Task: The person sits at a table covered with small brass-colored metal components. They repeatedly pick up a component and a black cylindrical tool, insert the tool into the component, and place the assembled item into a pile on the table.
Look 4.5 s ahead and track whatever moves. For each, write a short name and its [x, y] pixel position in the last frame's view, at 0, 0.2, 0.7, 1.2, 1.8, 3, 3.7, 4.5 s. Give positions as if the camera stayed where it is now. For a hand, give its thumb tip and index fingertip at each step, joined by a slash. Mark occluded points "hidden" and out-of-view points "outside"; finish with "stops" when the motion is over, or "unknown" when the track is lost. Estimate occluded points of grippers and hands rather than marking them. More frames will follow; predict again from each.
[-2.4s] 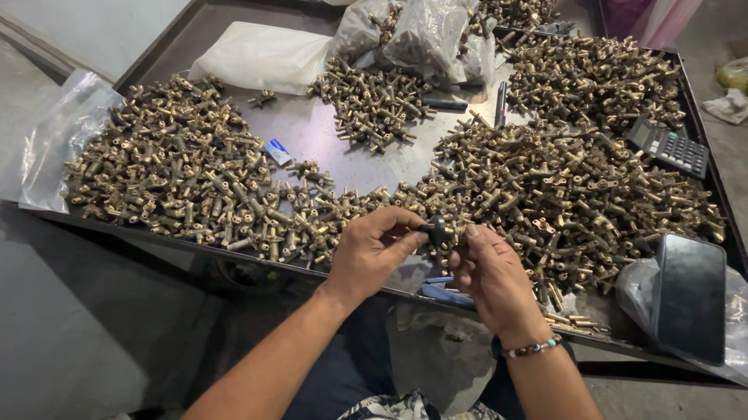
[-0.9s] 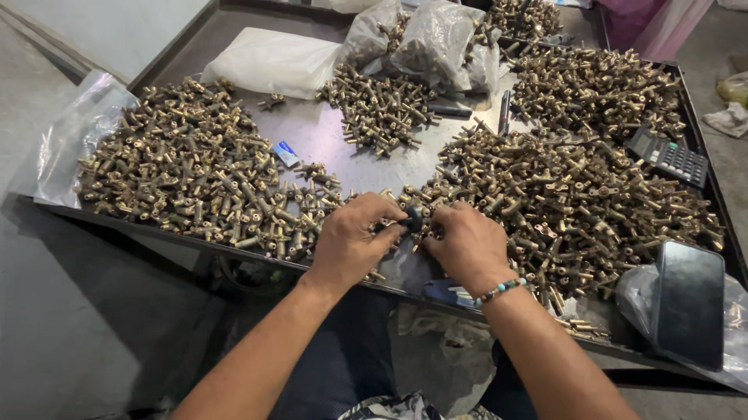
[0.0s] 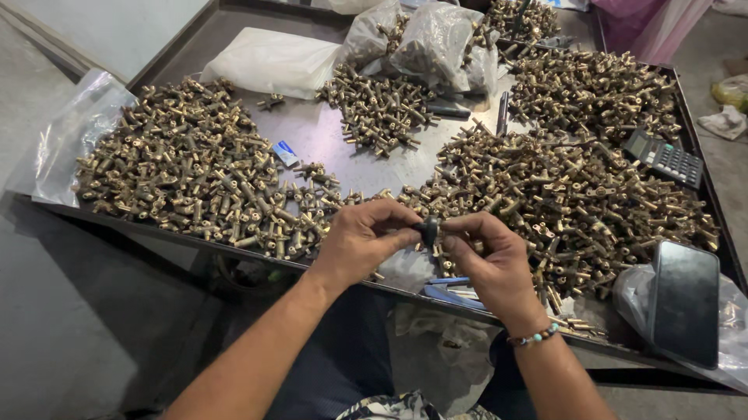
black cylindrical tool: [429, 230] [420, 239] [425, 215] [400, 215] [397, 216] [424, 222] [403, 216] [423, 227]
small brass component: [450, 231] [443, 239] [449, 216] hidden hidden hidden hidden hidden
left hand: [414, 236]/[416, 224] [408, 235]/[413, 230] [411, 227]/[409, 213] [389, 225]/[386, 211] [386, 224]/[383, 211] [408, 232]/[410, 218] [393, 225]/[389, 211] [410, 236]/[410, 226]
right hand: [449, 238]/[448, 227] [442, 248]/[442, 235] [470, 215]/[461, 219] [429, 232]/[419, 224] [411, 238]/[414, 230] [451, 221]/[446, 225] [412, 240]/[431, 228] [462, 222]/[458, 212]

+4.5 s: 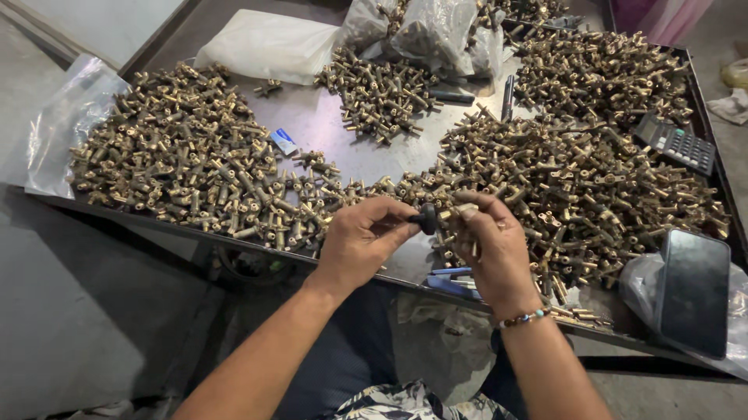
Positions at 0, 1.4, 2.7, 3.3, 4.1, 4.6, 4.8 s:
black cylindrical tool: [427, 218] [422, 214] [372, 199] [423, 230] [440, 246] [436, 225] [435, 211]
small brass component: hidden hidden [411, 189] [448, 235] [460, 246] [458, 225] [459, 211]
left hand: [413, 228]/[413, 217] [412, 225]/[409, 213] [366, 211]/[360, 197] [407, 237]/[412, 223] [422, 252]/[427, 237] [418, 234]/[422, 219] [418, 223]/[421, 211]
right hand: [467, 213]/[463, 203] [480, 215]/[466, 214] [412, 206]/[418, 196] [457, 242]/[450, 232] [460, 255]/[456, 242] [462, 227]/[454, 220] [480, 212]/[472, 211]

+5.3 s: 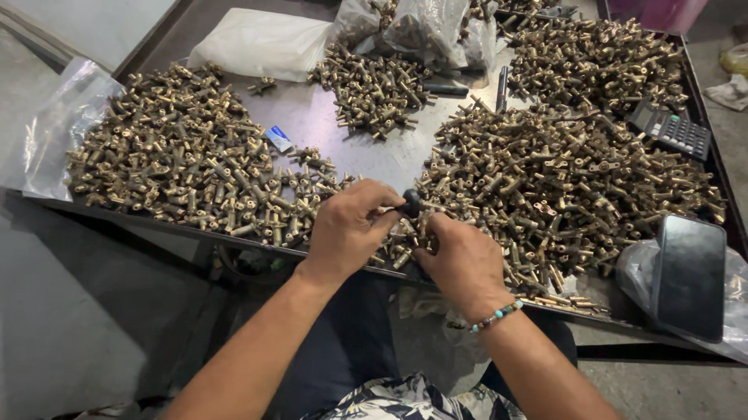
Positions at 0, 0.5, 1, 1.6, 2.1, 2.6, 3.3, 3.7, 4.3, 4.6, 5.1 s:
black cylindrical tool: [410, 204] [415, 210] [415, 206] [426, 215] [416, 216] [407, 183] [399, 197] [400, 195] [415, 206] [421, 210] [423, 213]
small brass component: hidden hidden [441, 211] [444, 218] [441, 218] [459, 182] hidden hidden hidden hidden hidden
small brass component: hidden hidden hidden hidden hidden hidden hidden [408, 243] [443, 209] [447, 210] [446, 215]
left hand: [397, 214]/[398, 200] [398, 220]/[400, 206] [402, 214]/[403, 200] [413, 222]/[415, 208] [405, 212]/[409, 208] [399, 195]/[397, 184] [389, 206]/[386, 193] [390, 206]/[385, 193] [404, 215]/[406, 199] [404, 217]/[409, 202] [410, 220]/[416, 206]
right hand: [418, 255]/[433, 237] [425, 242]/[437, 233] [449, 210]/[437, 203] [451, 213]/[443, 206] [439, 222]/[442, 211] [478, 181]/[468, 187] [407, 269]/[403, 252] [413, 252]/[412, 238] [452, 206]/[448, 205] [460, 202]/[453, 203] [454, 213]/[445, 221]

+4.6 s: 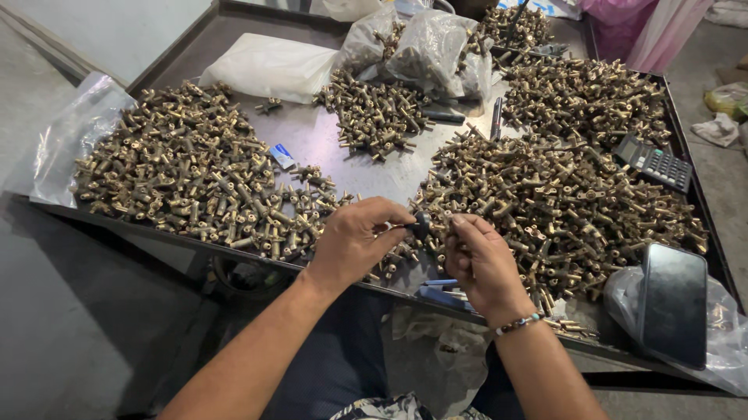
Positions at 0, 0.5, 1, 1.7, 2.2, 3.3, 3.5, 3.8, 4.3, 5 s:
black cylindrical tool: [420, 226] [422, 229] [412, 231] [399, 216] [395, 223] [424, 227] [423, 233] [415, 226] [404, 209] [385, 215]
small brass component: hidden hidden hidden hidden hidden [445, 234] [443, 236] [434, 228] [480, 221] hidden
left hand: [403, 232]/[409, 218] [409, 235]/[415, 222] [403, 227]/[408, 221] [390, 226]/[388, 213] [386, 233]/[383, 221] [411, 234]/[415, 220] [409, 235]/[411, 225] [405, 231]/[409, 220] [394, 224]/[393, 212] [374, 224]/[374, 211]
right hand: [456, 220]/[450, 221] [450, 230]/[442, 238] [434, 234]/[428, 229] [423, 235]/[427, 237] [403, 261]/[411, 257] [452, 229]/[446, 238] [443, 235]/[437, 235] [439, 225]/[434, 234] [482, 211]/[471, 219] [401, 227]/[404, 217]

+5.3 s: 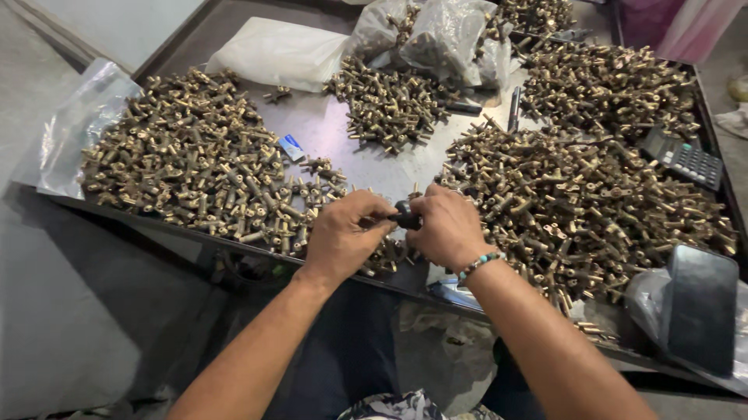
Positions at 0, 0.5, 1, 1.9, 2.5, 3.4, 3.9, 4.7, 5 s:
black cylindrical tool: [404, 215] [413, 210] [427, 215] [444, 239] [444, 226] [411, 215] [430, 228] [425, 238] [424, 233]
small brass component: hidden [447, 205] [450, 223] [465, 241] [464, 229] hidden hidden hidden hidden
left hand: [391, 222]/[390, 210] [405, 219]/[402, 207] [417, 223]/[418, 210] [429, 240]/[432, 227] [427, 235]/[432, 224] [401, 223]/[399, 210] [415, 237]/[419, 223] [415, 231]/[418, 224] [414, 238]/[418, 226]
right hand: [411, 231]/[416, 220] [456, 193]/[449, 217] [458, 230]/[457, 218] [460, 249]/[462, 235] [470, 224]/[466, 218] [423, 247]/[429, 238] [476, 228]/[466, 224] [453, 244]/[450, 236] [452, 238]/[449, 233]

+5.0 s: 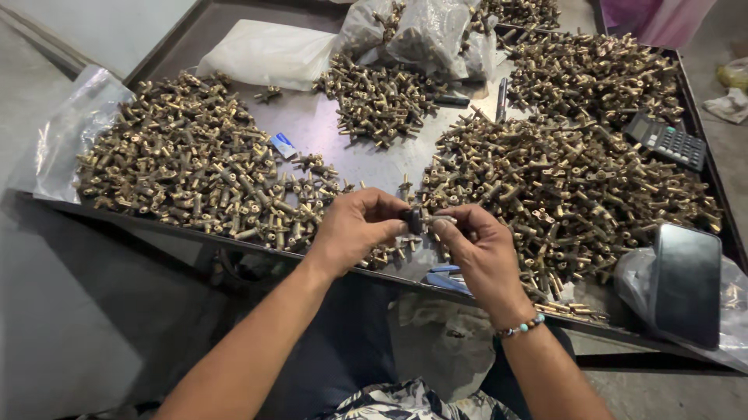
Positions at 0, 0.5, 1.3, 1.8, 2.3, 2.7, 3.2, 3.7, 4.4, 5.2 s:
black cylindrical tool: [414, 219] [415, 201] [407, 210] [420, 216] [433, 228] [417, 222] [427, 208] [399, 195] [415, 205] [434, 220]
small brass component: [437, 220] [451, 208] hidden hidden hidden hidden hidden hidden hidden hidden
left hand: [404, 225]/[409, 213] [406, 214]/[403, 204] [396, 218]/[392, 205] [409, 225]/[407, 213] [418, 231]/[421, 217] [407, 222]/[410, 215] [416, 216]/[414, 205] [392, 205]/[387, 194] [403, 212]/[404, 199] [419, 221]/[422, 209]
right hand: [442, 224]/[440, 219] [465, 193]/[457, 199] [410, 232]/[413, 219] [461, 214]/[460, 213] [449, 237]/[451, 226] [440, 234]/[442, 224] [467, 204]/[456, 207] [410, 245]/[392, 239] [456, 223]/[450, 213] [458, 217]/[448, 218]

